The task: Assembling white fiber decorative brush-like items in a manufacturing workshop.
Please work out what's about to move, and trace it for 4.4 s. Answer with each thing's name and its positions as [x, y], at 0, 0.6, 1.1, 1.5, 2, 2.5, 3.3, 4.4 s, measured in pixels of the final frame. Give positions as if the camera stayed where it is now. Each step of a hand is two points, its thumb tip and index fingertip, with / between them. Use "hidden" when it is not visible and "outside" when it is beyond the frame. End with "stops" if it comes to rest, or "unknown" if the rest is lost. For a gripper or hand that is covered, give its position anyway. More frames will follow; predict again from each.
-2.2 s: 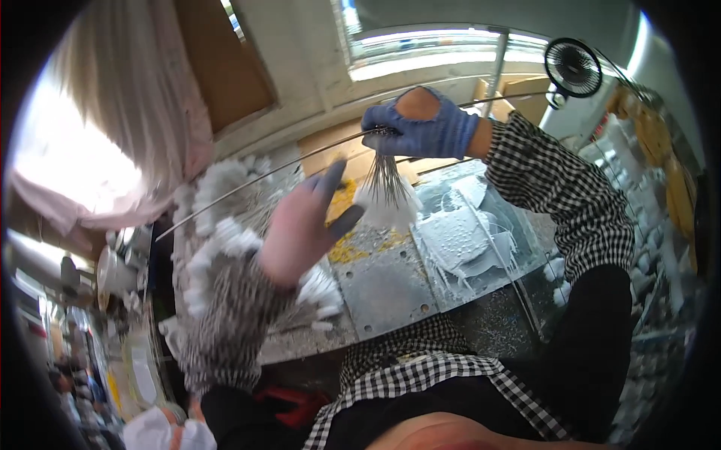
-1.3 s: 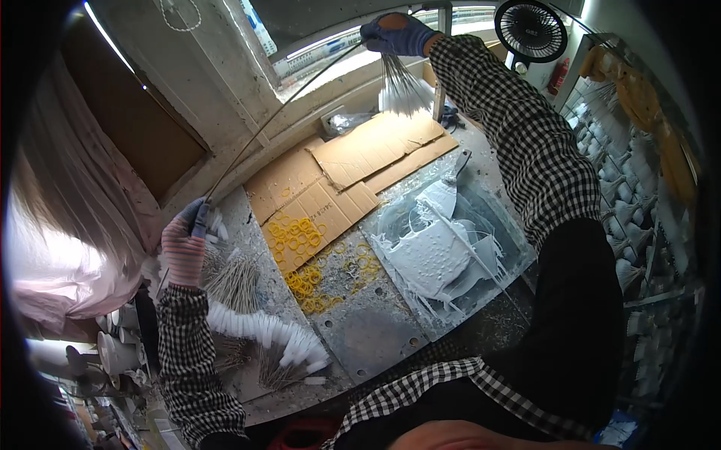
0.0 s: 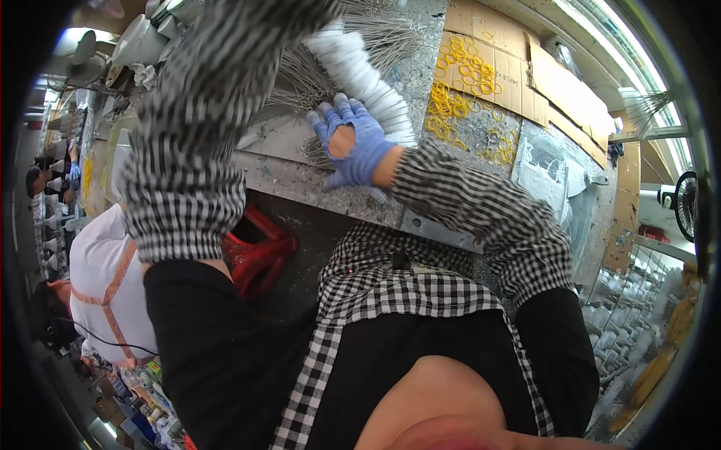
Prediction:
bundle of white wire-stem brushes: [336, 146] [451, 157] [467, 177] [471, 177] [479, 175] [448, 194] [454, 208] [525, 198]
left hand: outside [408, 188]/[388, 115] [489, 186]/[496, 171] [484, 198]/[496, 173] [523, 146]/[521, 107] [508, 141]/[526, 148] [502, 191]/[527, 194] [590, 197]/[599, 203]
right hand: [333, 174]/[322, 112] [417, 181]/[424, 144] [487, 202]/[493, 163] [410, 220]/[402, 150] [440, 217]/[450, 141] [438, 167]/[445, 154] [441, 184]/[452, 162] [527, 171]/[542, 156]

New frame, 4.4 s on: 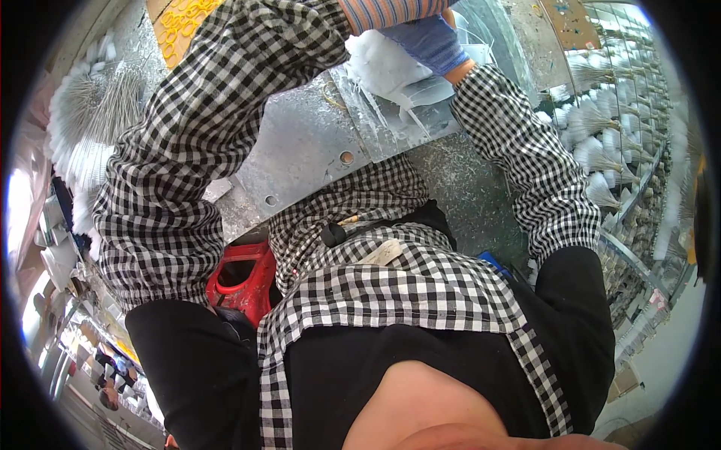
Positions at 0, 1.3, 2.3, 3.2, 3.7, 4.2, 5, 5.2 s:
bundle of white wire-stem brushes: [385, 54] [389, 64] [385, 67] [207, 140] [144, 134] [193, 151] [246, 204] [232, 120]
yellow rubber band: hidden hidden hidden hidden [201, 44] [184, 77] [161, 130] [158, 139]
left hand: outside [462, 11]/outside [458, 10]/outside [252, 142]/[252, 142] [172, 111]/[161, 78] [195, 101]/[200, 81] [291, 144]/[292, 97] [303, 126]/[289, 79]
right hand: [376, 19]/outside [371, 21]/outside [373, 36]/[376, 5] [251, 39]/[247, 37] [208, 37]/[203, 29] [205, 98]/[171, 101] [190, 188]/[122, 188] [184, 144]/[123, 105]

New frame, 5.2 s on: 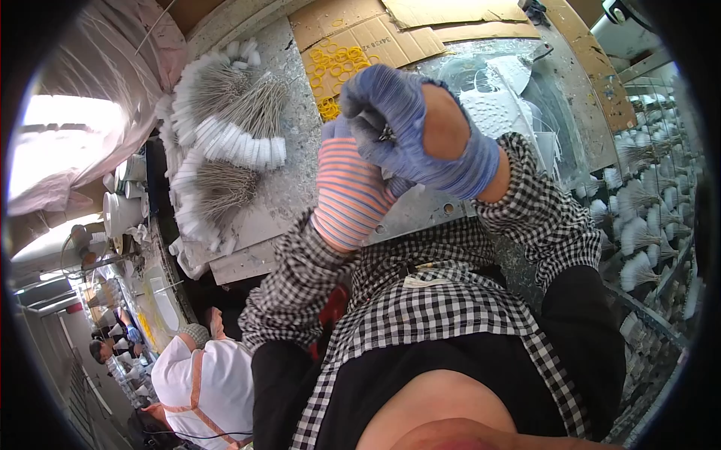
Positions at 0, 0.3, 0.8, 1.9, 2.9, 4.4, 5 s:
bundle of white wire-stem brushes: [377, 152] [371, 171] [367, 187] [352, 167] [452, 77] [350, 107] [311, 135]
yellow rubber band: [310, 149] [298, 159] hidden hidden [428, 29] hidden hidden
left hand: [414, 172]/[410, 138] [313, 151]/[347, 139] [366, 205]/[375, 190] [307, 185]/[328, 165] [469, 38]/[457, 35] [302, 108]/[328, 91] [284, 146]/[306, 129]
right hand: [352, 153]/[324, 110] [448, 139]/[458, 60] [479, 172]/[474, 161] [481, 196]/[476, 187] [455, 126]/[467, 107] [477, 176]/[483, 171] [430, 215]/[432, 206]

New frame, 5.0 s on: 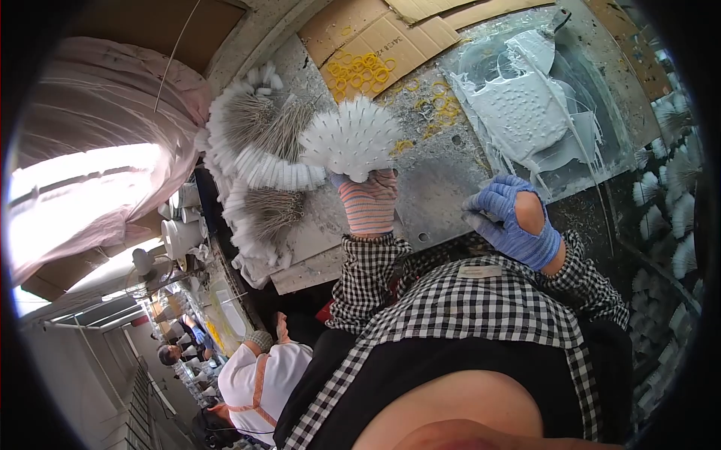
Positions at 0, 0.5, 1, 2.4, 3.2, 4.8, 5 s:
long thin metal rod: [175, 52] [175, 52] [175, 52] [175, 52] [175, 52] [176, 2] outside
bundle of white wire-stem brushes: [353, 144] [353, 145] [361, 144] [464, 98] [506, 90] [203, 155] [213, 147]
yellow rubber band: hidden hidden hidden [442, 32] [519, 92] hidden hidden
left hand: [328, 158]/[347, 138] [323, 158]/[343, 135] [321, 157]/[344, 130] [480, 56]/[473, 42] [508, 96]/[524, 74] [157, 140]/[160, 134] [162, 134]/[168, 129]
right hand: [473, 219]/[474, 211] [471, 220]/[473, 211] [482, 205]/[481, 195] [497, 119]/[497, 94] [495, 107]/[500, 84] [155, 82]/[158, 73] [150, 83]/[153, 74]

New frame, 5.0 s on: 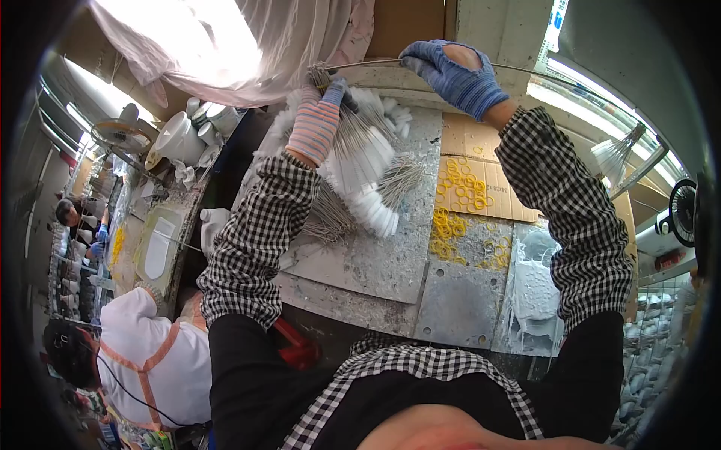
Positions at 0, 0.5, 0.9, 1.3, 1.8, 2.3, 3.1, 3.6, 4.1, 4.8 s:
long thin metal rod: [496, 65] [499, 67] [499, 75] [475, 77] hidden hidden hidden hidden hidden hidden
bundle of white wire-stem brushes: [350, 134] [344, 141] [341, 146] [437, 141] [530, 121] [502, 153] stops
bundle of white wire-stem brushes: hidden hidden hidden hidden [291, 212] [284, 225] [288, 271] [433, 277] [417, 297] [446, 275]
left hand: [333, 78]/[336, 80] [313, 82]/[322, 81] [329, 97]/[324, 90] [451, 107]/[446, 90] [322, 245]/[323, 221] [304, 230]/[309, 217] [303, 271]/[305, 259] [441, 278]/[442, 259] [427, 270]/[424, 267] [478, 288]/[479, 262]
right hand: [408, 60]/[405, 53] [408, 62]/[404, 53] [408, 73]/[404, 63] [435, 77]/[436, 67] [545, 74]/[543, 60] [344, 232]/[339, 223] [320, 244]/[310, 231] [416, 299]/[420, 257] [476, 310]/[484, 299] [463, 304]/[461, 270]

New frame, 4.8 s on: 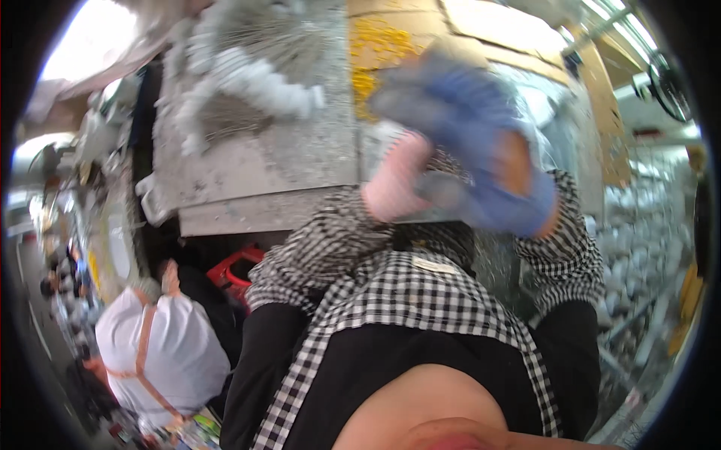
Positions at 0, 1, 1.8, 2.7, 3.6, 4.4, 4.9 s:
bundle of white wire-stem brushes: [406, 146] [438, 150] [422, 179] [427, 187] hidden [498, 149] [502, 153]
left hand: [458, 159]/[450, 121] [453, 121]/[432, 92] [462, 144]/[457, 135] [458, 149]/[472, 138] [448, 167]/[466, 167] [560, 119]/[570, 120] [550, 116]/[564, 118]
right hand: [432, 183]/[414, 126] [440, 195]/[429, 147] [420, 157]/[415, 132] [406, 160]/[409, 139] [403, 172]/[407, 158] [499, 116]/[509, 104] [500, 114]/[500, 106]

